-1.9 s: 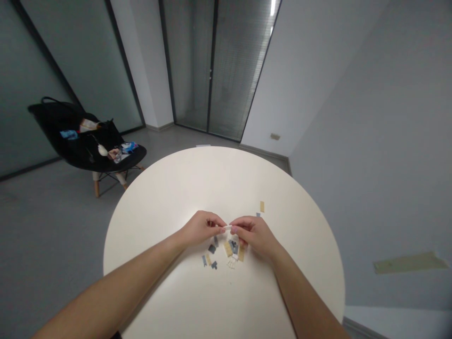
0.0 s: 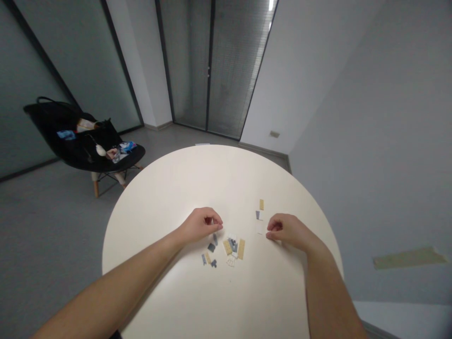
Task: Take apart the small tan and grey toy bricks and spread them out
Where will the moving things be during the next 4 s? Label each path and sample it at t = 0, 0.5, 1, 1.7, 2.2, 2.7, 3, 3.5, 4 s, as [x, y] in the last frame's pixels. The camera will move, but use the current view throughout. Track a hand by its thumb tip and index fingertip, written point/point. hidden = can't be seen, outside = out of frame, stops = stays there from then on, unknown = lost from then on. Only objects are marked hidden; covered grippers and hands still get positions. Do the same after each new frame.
small white brick: hidden hidden hidden hidden hidden [227, 236] [226, 236] [229, 227] [235, 224]
left hand: [221, 226]/[221, 227] [221, 226]/[221, 227] [221, 226]/[221, 227] [221, 228]/[221, 228] [221, 230]/[226, 230] [223, 235]/[228, 235] [226, 239]/[226, 240] [227, 228]/[227, 230] [226, 230]/[227, 231]
right hand: [269, 234]/[270, 232] [268, 234]/[269, 234] [266, 234]/[267, 233] [263, 231]/[267, 232] [234, 240]/[234, 238] [230, 241]/[229, 238] [228, 240]/[229, 241] [233, 228]/[234, 229] [237, 224]/[237, 226]

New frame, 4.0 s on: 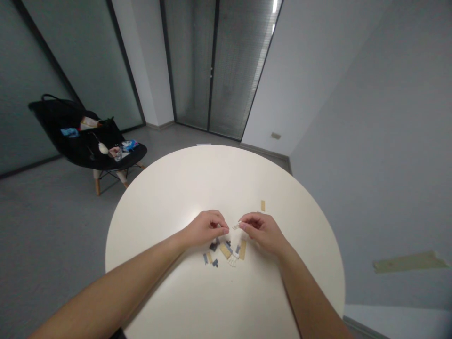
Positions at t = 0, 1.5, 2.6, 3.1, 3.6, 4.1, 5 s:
small white brick: [237, 225] [277, 208] [276, 211] [277, 210] hidden hidden [277, 209]
long tan plate: [225, 250] [225, 250] [225, 250] [225, 250] [226, 254] [225, 251] [221, 233]
grey rectangular plate: [229, 249] [229, 249] [229, 249] [229, 249] [229, 250] [227, 247] [219, 227]
left hand: [229, 230]/[229, 232] [226, 228]/[226, 231] [225, 228]/[225, 231] [225, 230]/[225, 233] [224, 250]/[227, 248] [227, 260]/[233, 250] [225, 237]/[224, 233]
right hand: [239, 224]/[239, 227] [280, 206]/[276, 205] [276, 208]/[276, 206] [279, 207]/[277, 205] [279, 205]/[278, 202] [276, 207]/[273, 208] [247, 257]/[246, 244]

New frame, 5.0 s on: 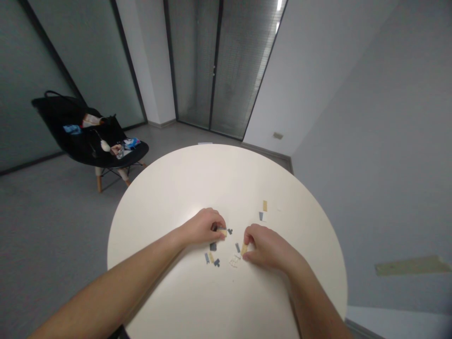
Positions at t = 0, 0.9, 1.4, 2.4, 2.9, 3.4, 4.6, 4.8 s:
long tan plate: [244, 250] [242, 247] [241, 245] [284, 220] [283, 221] stops
left hand: [226, 236]/[225, 233] [225, 237]/[225, 232] [226, 237]/[225, 232] [221, 236]/[227, 225] [219, 233]/[225, 227] [220, 232]/[225, 228] [218, 227]/[226, 227] [219, 233]/[225, 229]
right hand: [248, 257]/[248, 244] [245, 260]/[242, 244] [243, 245]/[243, 241] [283, 214]/[288, 212] [283, 216]/[286, 217] [283, 215]/[285, 217] [282, 214]/[283, 215] [285, 210]/[285, 211]

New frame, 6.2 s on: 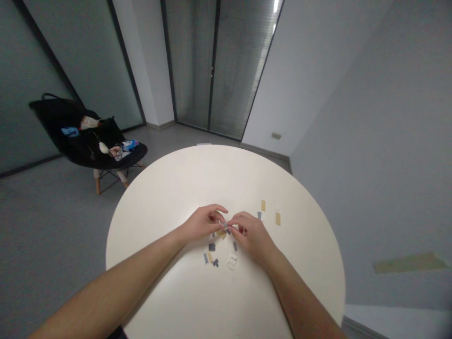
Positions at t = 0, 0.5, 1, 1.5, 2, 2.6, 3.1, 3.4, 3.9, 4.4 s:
long tan plate: [222, 234] [222, 234] [222, 234] [222, 234] [222, 234] [222, 233] [224, 225] [227, 224] stops
grey rectangular plate: [225, 225] [229, 226] [273, 209] [277, 228] [278, 231] stops
left hand: [226, 226]/[227, 214] [224, 227]/[225, 225] [223, 224]/[222, 225] [223, 225]/[222, 227] [222, 226]/[222, 228] [217, 234]/[227, 227] [224, 228]/[225, 228] [227, 227]/[225, 221] [227, 229]/[225, 223] [227, 229]/[224, 226]
right hand: [230, 228]/[226, 227] [236, 230]/[231, 230] [278, 211]/[269, 206] [281, 234]/[276, 228] [280, 234]/[278, 230] [278, 216]/[281, 221] [257, 214]/[257, 215] [230, 231]/[229, 224] [232, 227]/[228, 223] [233, 223]/[230, 216]

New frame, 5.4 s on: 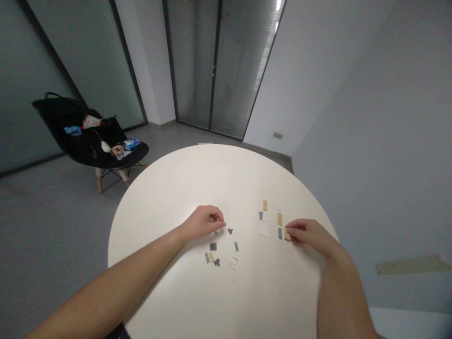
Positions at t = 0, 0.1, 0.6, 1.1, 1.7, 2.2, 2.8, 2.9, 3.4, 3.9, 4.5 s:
thin grey strip: [215, 232] [215, 232] [215, 232] [216, 231] [225, 230] [228, 233] [232, 227] [233, 226] [232, 227] [231, 225] [233, 223]
left hand: [224, 224]/[222, 225] [224, 224]/[222, 225] [224, 222]/[222, 225] [214, 226]/[220, 228] [210, 227]/[214, 231] [227, 232]/[231, 230] [229, 228]/[228, 232] [228, 227]/[227, 231] [228, 227]/[227, 231] [227, 225]/[227, 229] [228, 222]/[229, 224]
right hand: [286, 231]/[286, 233] [286, 231]/[285, 234] [285, 230]/[285, 235] [286, 223]/[286, 229] [280, 211]/[280, 213] [272, 213]/[271, 214] [268, 213]/[267, 214] [259, 215]/[257, 215] [235, 229]/[232, 227] [236, 227]/[233, 225] [238, 224]/[234, 222]

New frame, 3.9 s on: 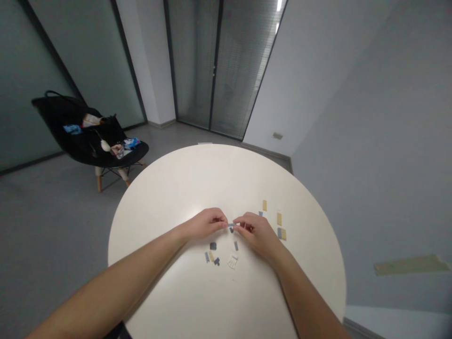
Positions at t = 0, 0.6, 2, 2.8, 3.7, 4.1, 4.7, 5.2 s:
thin grey strip: [231, 225] [232, 222] [258, 191] [256, 202] [252, 202] [253, 202] stops
left hand: [227, 224]/[226, 228] [228, 221]/[229, 223] [225, 216]/[228, 216] [225, 216]/[227, 216] [226, 217]/[228, 220] [226, 222]/[227, 224] [225, 225]/[226, 226] [213, 244]/[215, 245]
right hand: [236, 227]/[233, 224] [237, 224]/[234, 222] [261, 194]/[260, 194] [258, 202]/[258, 204] [255, 204]/[255, 208] [256, 204]/[256, 209] [255, 204]/[258, 209] [270, 198]/[271, 204]

